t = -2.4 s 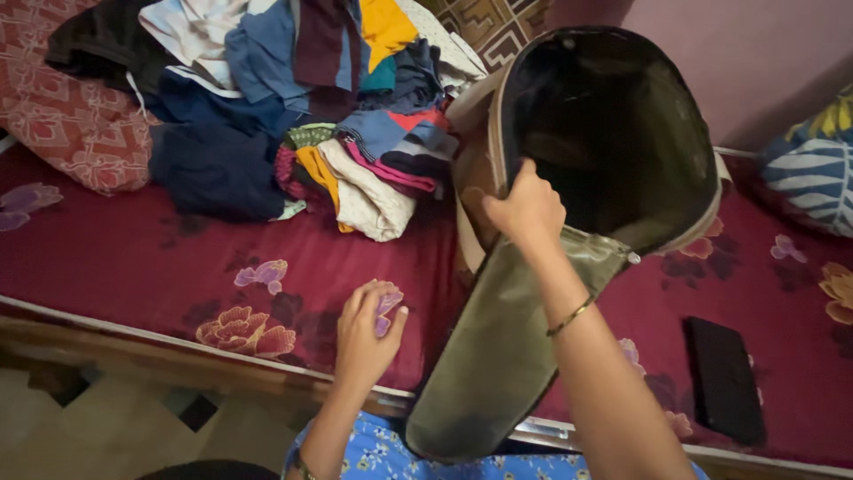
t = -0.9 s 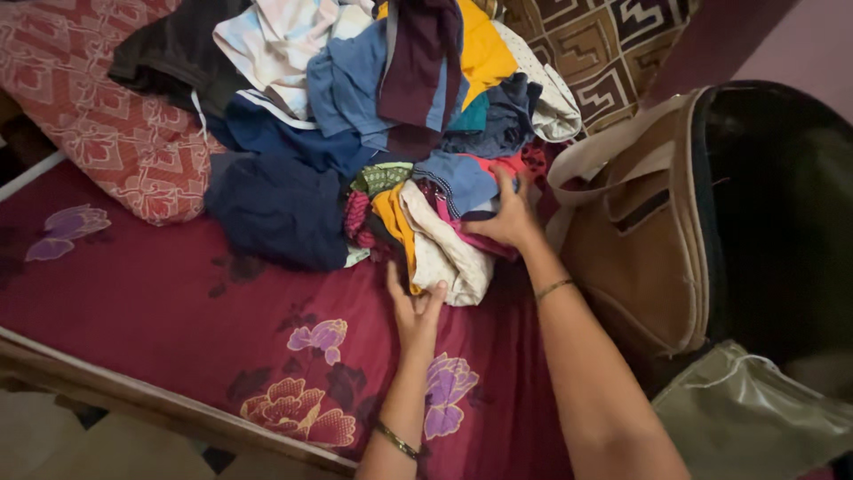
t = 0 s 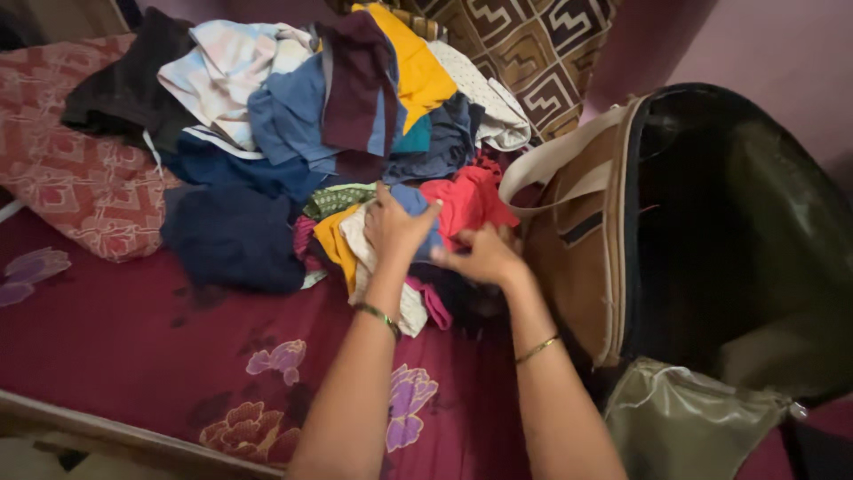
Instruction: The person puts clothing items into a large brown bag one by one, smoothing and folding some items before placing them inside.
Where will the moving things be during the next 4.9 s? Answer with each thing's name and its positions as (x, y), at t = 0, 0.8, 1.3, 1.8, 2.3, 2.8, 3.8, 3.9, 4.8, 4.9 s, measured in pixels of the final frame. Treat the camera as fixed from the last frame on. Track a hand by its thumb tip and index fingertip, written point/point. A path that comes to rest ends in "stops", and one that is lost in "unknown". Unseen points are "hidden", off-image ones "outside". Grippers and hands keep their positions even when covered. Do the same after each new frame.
red and blue garment: (450, 208) (469, 229) (485, 252) (496, 209) (445, 242) (789, 169) hidden hidden hidden hidden
maroon patterned garment: hidden (427, 247) (395, 236) (394, 252) stops
left hand: (437, 203)/(383, 177) (454, 306)/(456, 277) (454, 250)/(432, 225) (434, 244)/(404, 220) (409, 238)/(419, 227) (464, 257)/(458, 250) (471, 269)/(463, 257) (469, 269)/(461, 258) (473, 263)/(444, 222) (469, 266)/(443, 219)
right hand: (440, 262)/(464, 243) (464, 221)/(475, 206) (514, 223)/(516, 215) (530, 149)/(524, 124) (449, 212)/(449, 187) (790, 99)/(821, 26) (643, 344)/(614, 329) (642, 350)/(615, 337) (691, 181)/(677, 159) (689, 139)/(684, 121)

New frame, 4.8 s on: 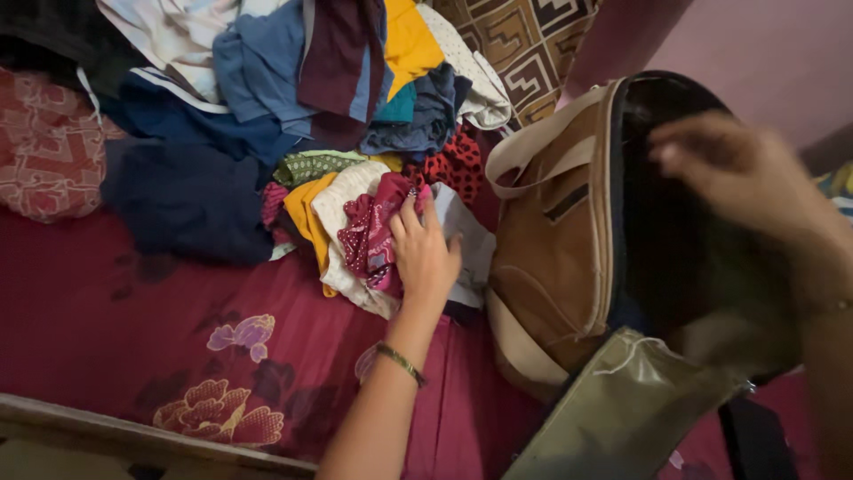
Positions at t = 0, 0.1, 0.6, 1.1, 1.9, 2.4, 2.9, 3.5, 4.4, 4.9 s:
light grey garment: (465, 240) (465, 240) (449, 231) (448, 247) (581, 110) (718, 169) (609, 263) (617, 301) (622, 296) (627, 292)
bright pink garment: (424, 197) (424, 197) (424, 197) (424, 197) (424, 197) (424, 197) (424, 197) (424, 197) (453, 241) (419, 239)
left hand: (454, 236)/(428, 193) (450, 239)/(426, 191) (429, 263)/(435, 229) (439, 271)/(414, 238) (420, 270)/(405, 235) (445, 245)/(423, 220) (453, 249)/(428, 217) (447, 256)/(428, 222) (444, 256)/(427, 233) (402, 218)/(395, 215)
right hand: (670, 160)/(658, 139) (678, 117)/(674, 99) (462, 195)/(449, 199) (469, 216)/(464, 215) (694, 68)/(651, 4) (796, 126)/(777, 92) (583, 311)/(562, 270) (599, 323)/(582, 307) (528, 230)/(536, 209) (442, 228)/(422, 233)

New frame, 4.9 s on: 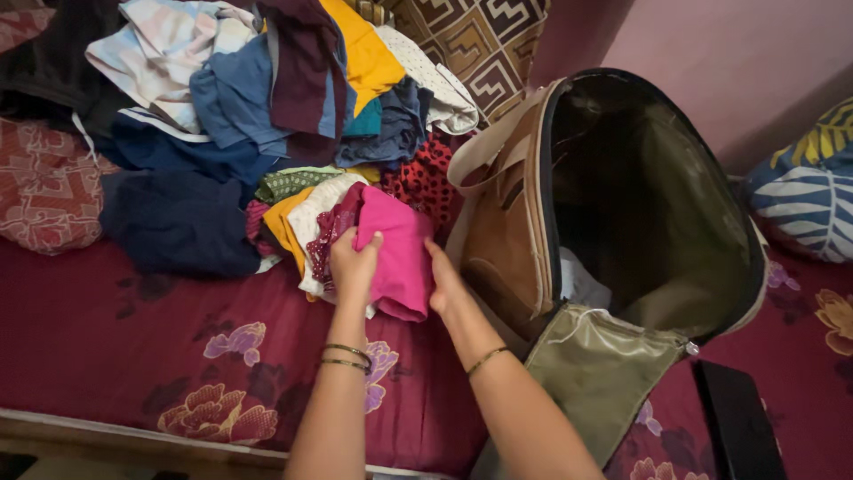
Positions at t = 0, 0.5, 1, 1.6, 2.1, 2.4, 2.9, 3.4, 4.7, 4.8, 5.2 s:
bright pink garment: (396, 251) (414, 223) (719, 123) (592, 254) (591, 260) (586, 265) (594, 287) stops
maroon patterned garment: (336, 229) (336, 229) (336, 229) (336, 229) (336, 229) (336, 229) (336, 229) (336, 229) (546, 149) (649, 121) (597, 195)
left hand: (379, 233)/(373, 231) (371, 221)/(379, 228) (401, 231)/(396, 233) (394, 237)/(391, 239) (393, 237)/(390, 238) (392, 238)/(388, 239) (394, 247)/(388, 244) (423, 277)/(394, 232) (386, 250)/(379, 239) stops
right hand: (422, 240)/(404, 247) (409, 219)/(416, 173) (733, 90)/(730, 72) (543, 296)/(526, 277) (560, 320)/(540, 295) (575, 328)/(554, 308) (578, 293)/(562, 282) (574, 287)/(565, 282) (607, 152)/(599, 149) (722, 125)/(709, 118) (638, 235)/(603, 194)

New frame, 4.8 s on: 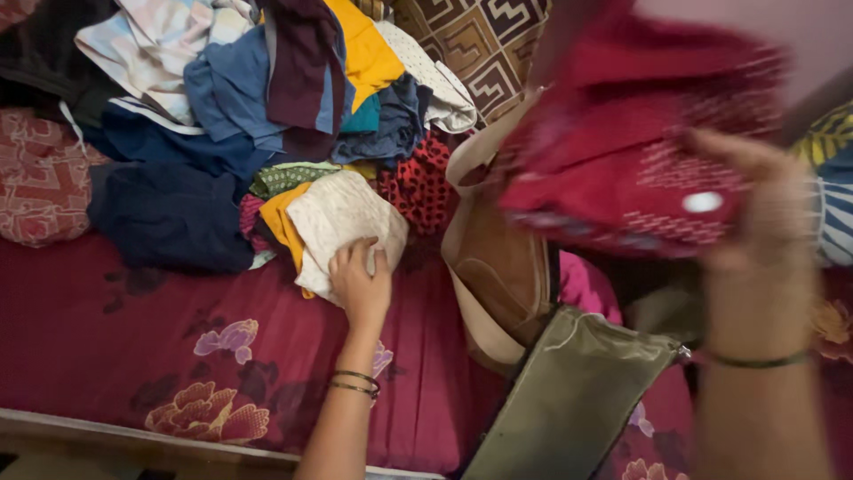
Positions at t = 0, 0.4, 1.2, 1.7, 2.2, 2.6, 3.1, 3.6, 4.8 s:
maroon patterned garment: (640, 133) (588, 204) (573, 269) (588, 288) stops
cream speckled garment: (343, 223) (343, 223) (343, 223) (337, 227) (398, 221) (391, 211) (701, 137) (605, 168) (579, 225)
left hand: (379, 251)/(374, 240) (377, 251)/(373, 243) (396, 278)/(370, 239) (365, 248)/(354, 233) (374, 239)/(370, 240) (324, 269)/(338, 242) (337, 245)/(335, 236) (335, 246)/(335, 236) (362, 261)/(335, 224)
right hand: (712, 136)/(699, 128) (626, 241)/(593, 199) (582, 332)/(560, 322) (581, 273)/(563, 262) (397, 245)/(392, 251) (403, 210)/(412, 180) (772, 129)/(752, 98) (614, 151)/(600, 109) (566, 262)/(559, 253)

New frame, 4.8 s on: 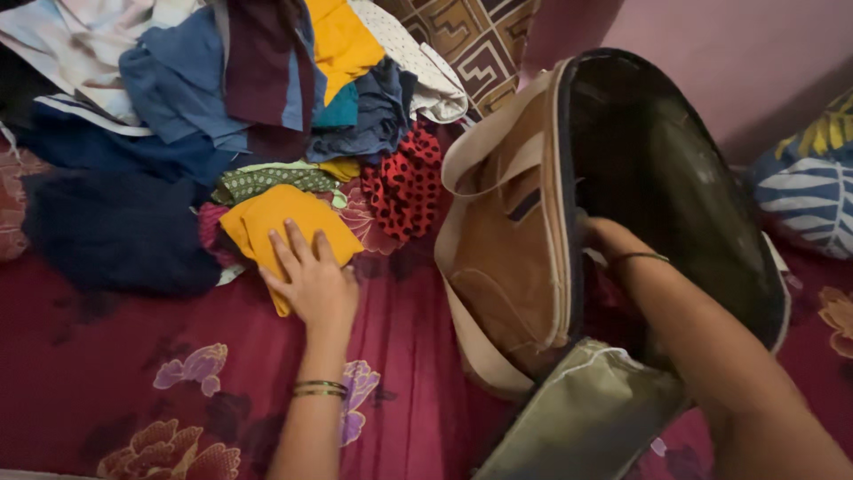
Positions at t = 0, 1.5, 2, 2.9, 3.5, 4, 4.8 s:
folded mustard yellow garment: (287, 236) (352, 265) (374, 275) outside (607, 172) (579, 220) (588, 238)
left hand: (349, 268)/(317, 229) (346, 270)/(323, 257) (388, 310)/(363, 288) (367, 279)/(351, 261) (390, 291)/(381, 256) (395, 296)/(382, 261) (401, 296)/(386, 261)
right hand: (568, 257)/(560, 246) (434, 338)/(438, 316) (366, 272)/(383, 247) outside (616, 156)/(597, 117) (525, 237)/(518, 224) (564, 230)/(545, 200)

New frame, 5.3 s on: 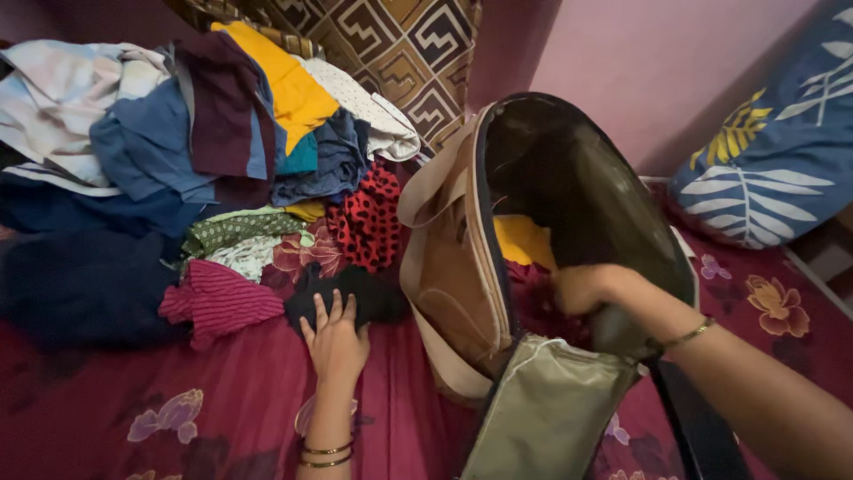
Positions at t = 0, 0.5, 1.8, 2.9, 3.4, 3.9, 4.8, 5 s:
large brown bag: (546, 240) (546, 240) (548, 243) (591, 230) (554, 243) stops
maroon patterned garment: (540, 300) (543, 297) (510, 276) (538, 291) (556, 322) (494, 295) (546, 301) (546, 301)
small black garment: (344, 295) (344, 295) (344, 295) (344, 295) (344, 295) (351, 301) (541, 127) (529, 156)
left hand: (366, 326)/(351, 293) (366, 327)/(350, 293) (555, 320)/(555, 312) (577, 335)/(576, 327) (523, 304)/(517, 301) (354, 298)/(349, 285) (538, 168)/(540, 112) (549, 226)/(544, 172)
right hand: (565, 302)/(560, 301) (539, 319)/(560, 334) (639, 354)/(601, 335) (638, 323)/(633, 324) (565, 297)/(567, 295) (521, 325)/(520, 320) (633, 86)/(548, 109) (543, 154)/(536, 149)

